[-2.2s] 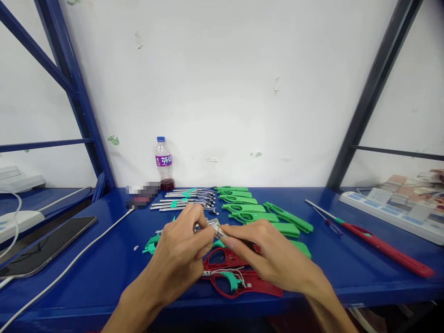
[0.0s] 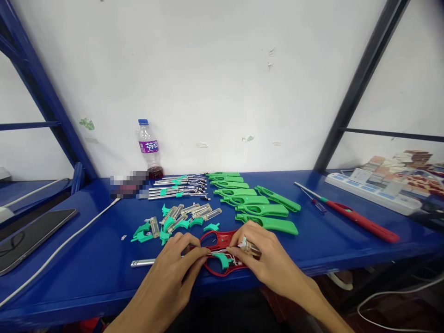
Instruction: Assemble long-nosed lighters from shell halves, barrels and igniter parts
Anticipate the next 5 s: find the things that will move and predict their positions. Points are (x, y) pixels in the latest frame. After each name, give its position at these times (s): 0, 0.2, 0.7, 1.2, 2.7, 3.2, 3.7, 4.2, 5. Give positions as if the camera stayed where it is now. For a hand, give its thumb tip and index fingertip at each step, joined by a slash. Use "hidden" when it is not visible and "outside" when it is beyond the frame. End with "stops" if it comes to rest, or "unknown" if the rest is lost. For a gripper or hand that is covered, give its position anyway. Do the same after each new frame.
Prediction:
clear lighter fuel tank: (250, 247) (250, 249) (250, 248) (252, 251) (253, 249) (247, 258) (252, 256) (255, 256) (256, 240)
left hand: (201, 254)/(213, 253) (202, 254)/(213, 254) (203, 253)/(216, 250) (220, 250)/(230, 254) (216, 251)/(222, 260) (215, 253)/(222, 262) (216, 253)/(224, 259) (221, 251)/(230, 256) (220, 249)/(230, 252)
right hand: (229, 248)/(235, 255) (228, 249)/(236, 257) (233, 247)/(239, 257) (233, 249)/(243, 258) (231, 255)/(233, 254) (241, 250)/(243, 265) (237, 251)/(241, 261) (235, 248)/(250, 263) (244, 240)/(252, 246)

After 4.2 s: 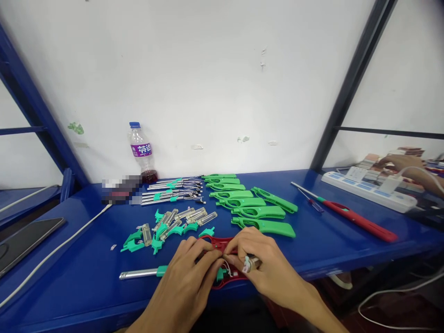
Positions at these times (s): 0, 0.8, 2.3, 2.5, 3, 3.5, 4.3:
clear lighter fuel tank: (251, 264) (252, 246) (242, 255) (241, 258) (240, 250) (239, 252) (240, 256)
right hand: (229, 256)/(245, 271) (239, 247)/(248, 252) (230, 261)/(232, 263) (228, 265)/(233, 266) (232, 256)/(229, 256) (231, 256)/(228, 255) (232, 260)/(228, 256)

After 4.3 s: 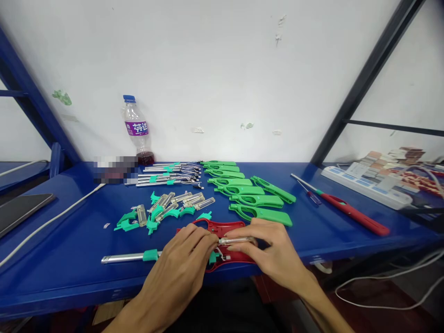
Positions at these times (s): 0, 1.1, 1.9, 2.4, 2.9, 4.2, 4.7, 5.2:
clear lighter fuel tank: (237, 240) (240, 241) (242, 238) (241, 243) (239, 246) hidden hidden (232, 250)
left hand: (211, 243)/(221, 245) (179, 240)/(185, 244) (179, 242)/(183, 255) (184, 244)/(185, 251) (179, 246)/(194, 250) (220, 273)/(224, 253) (220, 277)/(223, 253) (215, 274)/(224, 253)
right hand: (228, 244)/(224, 240) (232, 241)/(233, 241) (236, 237)/(234, 243) (233, 247)/(233, 249) (232, 250)/(232, 250) unknown

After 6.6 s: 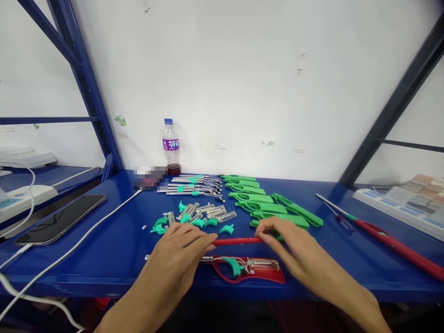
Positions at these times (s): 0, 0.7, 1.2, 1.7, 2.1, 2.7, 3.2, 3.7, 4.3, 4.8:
red lighter shell cover half: (237, 240) (246, 249) (264, 221) (244, 236) (238, 240) (236, 241) (237, 240) (237, 242) (257, 239) (246, 262)
left hand: (210, 241)/(221, 238) (211, 244)/(223, 236) (218, 259)/(231, 259) (213, 256)/(225, 268) (214, 257)/(227, 263) (213, 257)/(229, 263) (217, 257)/(229, 264) (220, 256)/(235, 255) (198, 233)/(206, 217) (208, 256)/(222, 254)
right hand: (263, 235)/(258, 236) (266, 258)/(258, 237) (263, 235)/(259, 255) (251, 246)/(246, 268) (251, 254)/(246, 270) (250, 253)/(245, 269) (251, 253)/(249, 269) (250, 255)/(246, 270) (269, 254)/(260, 242) (257, 271)/(251, 258)

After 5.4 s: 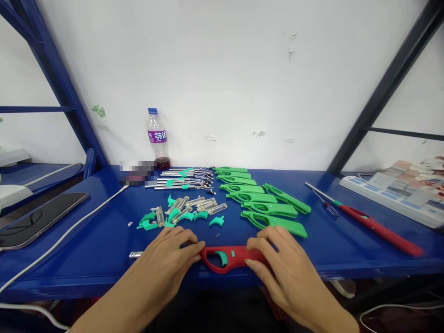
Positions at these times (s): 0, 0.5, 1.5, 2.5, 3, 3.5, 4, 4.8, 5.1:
red lighter shell cover half: (232, 255) (231, 257) (236, 255) (245, 264) (242, 253) (247, 250) (227, 234) (228, 251) (225, 249)
red lighter shell half with metal barrel and green trigger: (230, 265) (229, 266) (235, 265) (242, 273) (240, 260) (246, 258) (226, 242) (227, 259) (224, 257)
left hand: (196, 251)/(208, 253) (185, 251)/(206, 249) (195, 253)/(209, 243) (209, 257)/(225, 253) (205, 252)/(219, 243) (204, 252)/(222, 242) (197, 244)/(214, 223) (206, 258)/(218, 234) (203, 256)/(216, 234)
right hand: (248, 257)/(243, 251) (242, 250)/(246, 261) (232, 271)/(241, 253) (230, 289)/(238, 256) (245, 257)/(241, 246) (252, 251)/(248, 241) (350, 221)/(338, 228) (323, 206)/(318, 204) (329, 208)/(326, 207)

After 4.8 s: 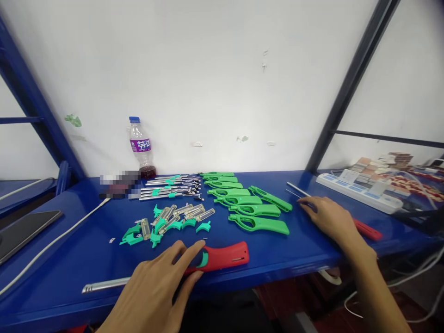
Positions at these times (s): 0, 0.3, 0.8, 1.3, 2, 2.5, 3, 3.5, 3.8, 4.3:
red lighter shell cover half: (216, 257) (213, 256) (207, 257) (206, 257) (205, 255) stops
red lighter shell half with metal barrel and green trigger: (215, 265) (212, 264) (206, 266) (205, 265) (204, 264) stops
small screwdriver: (308, 203) (309, 206) (280, 203) (214, 227) (243, 225) (249, 236) (246, 236) (251, 248) (254, 254) (252, 260)
left hand: (193, 267)/(205, 241) (191, 265)/(203, 241) (185, 267)/(198, 244) (183, 269)/(195, 246) (185, 266)/(197, 242) stops
right hand: (303, 204)/(298, 202) (307, 205)/(305, 204) (285, 205)/(279, 196) (204, 240)/(205, 233) (227, 226)/(223, 226) (230, 238)/(232, 244) (229, 236)/(229, 241) (232, 241)/(229, 246) (237, 241)/(238, 253) (235, 244)/(226, 250)

